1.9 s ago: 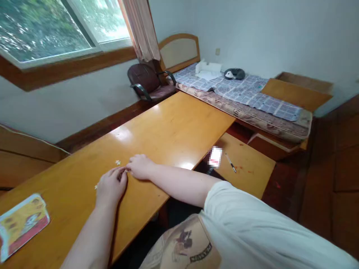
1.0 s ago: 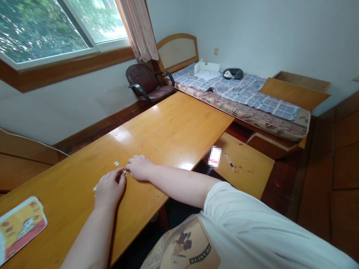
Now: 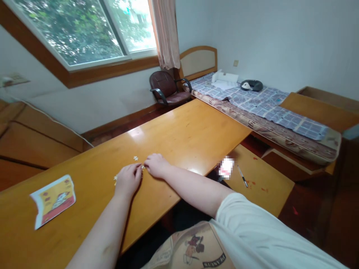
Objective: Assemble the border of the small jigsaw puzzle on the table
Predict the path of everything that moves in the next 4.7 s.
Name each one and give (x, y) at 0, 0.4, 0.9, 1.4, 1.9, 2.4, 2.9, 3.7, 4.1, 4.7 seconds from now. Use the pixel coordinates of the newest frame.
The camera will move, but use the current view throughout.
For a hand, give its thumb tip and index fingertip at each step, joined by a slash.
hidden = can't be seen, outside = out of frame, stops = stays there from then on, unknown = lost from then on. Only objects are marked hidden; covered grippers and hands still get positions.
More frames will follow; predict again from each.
left hand: (141, 168)/(141, 167) (131, 167)/(135, 167) (95, 184)/(101, 183) (108, 177)/(98, 167) (114, 176)/(108, 168) (114, 176)/(108, 168) (116, 176)/(120, 172) (117, 173)/(119, 169) (111, 172)/(114, 171) (119, 174)/(125, 172)
right hand: (146, 167)/(145, 167) (148, 167)/(147, 168) (144, 169)/(144, 171) (146, 156)/(146, 142) (144, 158)/(146, 146) (146, 158)/(146, 148) (130, 165)/(132, 165) (128, 168)/(128, 168) (127, 170)/(127, 171) (127, 172)/(128, 172)

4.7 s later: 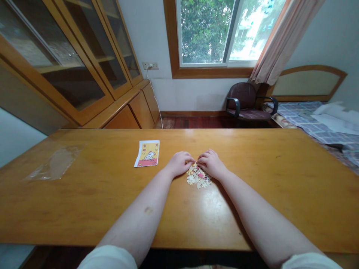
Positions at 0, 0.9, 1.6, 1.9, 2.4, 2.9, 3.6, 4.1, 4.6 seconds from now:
yellow jigsaw piece: (195, 164) (192, 159) (192, 159) (192, 159) (193, 160) (191, 159) (187, 157) (183, 156) (183, 156)
left hand: (192, 163)/(196, 164) (188, 158)/(191, 157) (191, 162)/(190, 161) (189, 162)/(190, 161) (192, 163)/(191, 162) (189, 160)/(190, 160) (190, 160)/(189, 161) (178, 151)/(179, 154) (174, 154)/(179, 155)
right hand: (197, 165)/(196, 165) (206, 157)/(207, 157) (209, 153)/(207, 154) (208, 154)/(206, 155) (202, 159)/(199, 159) (199, 165)/(196, 163) (208, 153)/(207, 155) stops

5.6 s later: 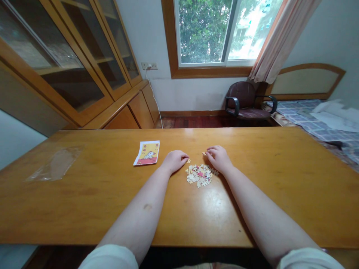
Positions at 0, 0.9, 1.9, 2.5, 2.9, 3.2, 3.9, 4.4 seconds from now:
pale patterned jigsaw piece: hidden hidden hidden (207, 167) (208, 164) (209, 158) (209, 154) hidden
left hand: (187, 159)/(189, 160) (186, 163)/(190, 165) (183, 160)/(185, 160) (180, 158)/(184, 159) (183, 158)/(187, 159) stops
right hand: (207, 153)/(206, 155) (204, 156)/(201, 154) (211, 150)/(207, 152) (209, 166)/(205, 165) (209, 167)/(209, 166) (210, 158)/(211, 159) (213, 156)/(208, 156) (209, 157)/(205, 155)

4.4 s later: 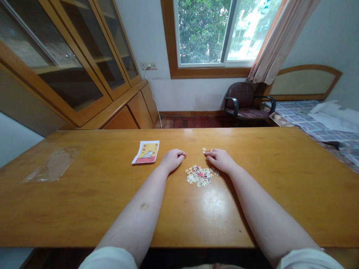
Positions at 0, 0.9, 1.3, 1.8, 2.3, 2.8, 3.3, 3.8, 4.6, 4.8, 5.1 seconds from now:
cream jigsaw piece: (216, 173) (216, 173) (216, 173) (215, 171) (214, 156) (212, 154) hidden hidden hidden hidden hidden
left hand: (182, 156)/(186, 157) (182, 156)/(186, 157) (182, 156)/(186, 156) (182, 156)/(186, 157) (182, 156)/(186, 157) (182, 156)/(186, 157) (182, 156)/(187, 157) (187, 160)/(192, 160) (194, 167)/(195, 165) stops
right hand: (208, 157)/(204, 156) (210, 161)/(212, 161) (212, 156)/(210, 158) (217, 174)/(213, 169) (213, 159)/(214, 159) (212, 155)/(210, 156) (199, 168)/(194, 169) (204, 161)/(202, 162) (206, 159)/(203, 159) (202, 162)/(200, 164) (203, 161)/(201, 163)

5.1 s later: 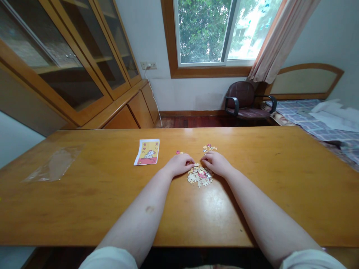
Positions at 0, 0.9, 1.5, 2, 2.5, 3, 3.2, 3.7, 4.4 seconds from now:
white jigsaw piece: hidden hidden (196, 166) (195, 161) (199, 156) hidden hidden hidden hidden
left hand: (194, 165)/(194, 165) (185, 158)/(189, 159) (188, 165)/(195, 167) (187, 160)/(193, 161) (184, 156)/(187, 157) (188, 165)/(194, 169) (187, 164)/(193, 166) (188, 163)/(192, 165) (187, 160)/(192, 161)
right hand: (204, 160)/(202, 162) (205, 167)/(196, 168) (204, 162)/(199, 162) (205, 160)/(201, 160) (204, 161)/(201, 157) (208, 163)/(200, 165) (206, 160)/(201, 160) (202, 161)/(201, 159) (203, 158)/(206, 161)

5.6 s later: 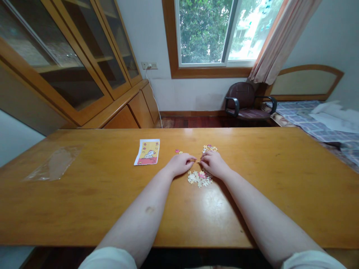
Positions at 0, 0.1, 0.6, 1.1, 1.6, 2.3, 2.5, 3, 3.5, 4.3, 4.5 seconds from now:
pink-red jigsaw piece: (201, 174) (201, 174) (201, 174) (201, 174) (202, 175) (201, 162) (200, 161) (200, 161) (199, 160) hidden hidden
left hand: (193, 163)/(197, 161) (190, 161)/(194, 160) (189, 165)/(189, 165) (187, 161)/(186, 164) (187, 157)/(186, 162) (194, 164)/(199, 162) (193, 165)/(200, 161) (193, 167)/(199, 164) (191, 160)/(195, 159) (189, 158)/(185, 163) (189, 157)/(186, 163)
right hand: (200, 162)/(201, 165) (202, 161)/(203, 163) (205, 161)/(202, 164) (208, 160)/(203, 162) (204, 183)/(200, 175) (201, 163)/(201, 161) (201, 163)/(202, 161) (202, 161)/(202, 159) (201, 162)/(198, 161) (208, 169)/(206, 168) (208, 170)/(207, 169)

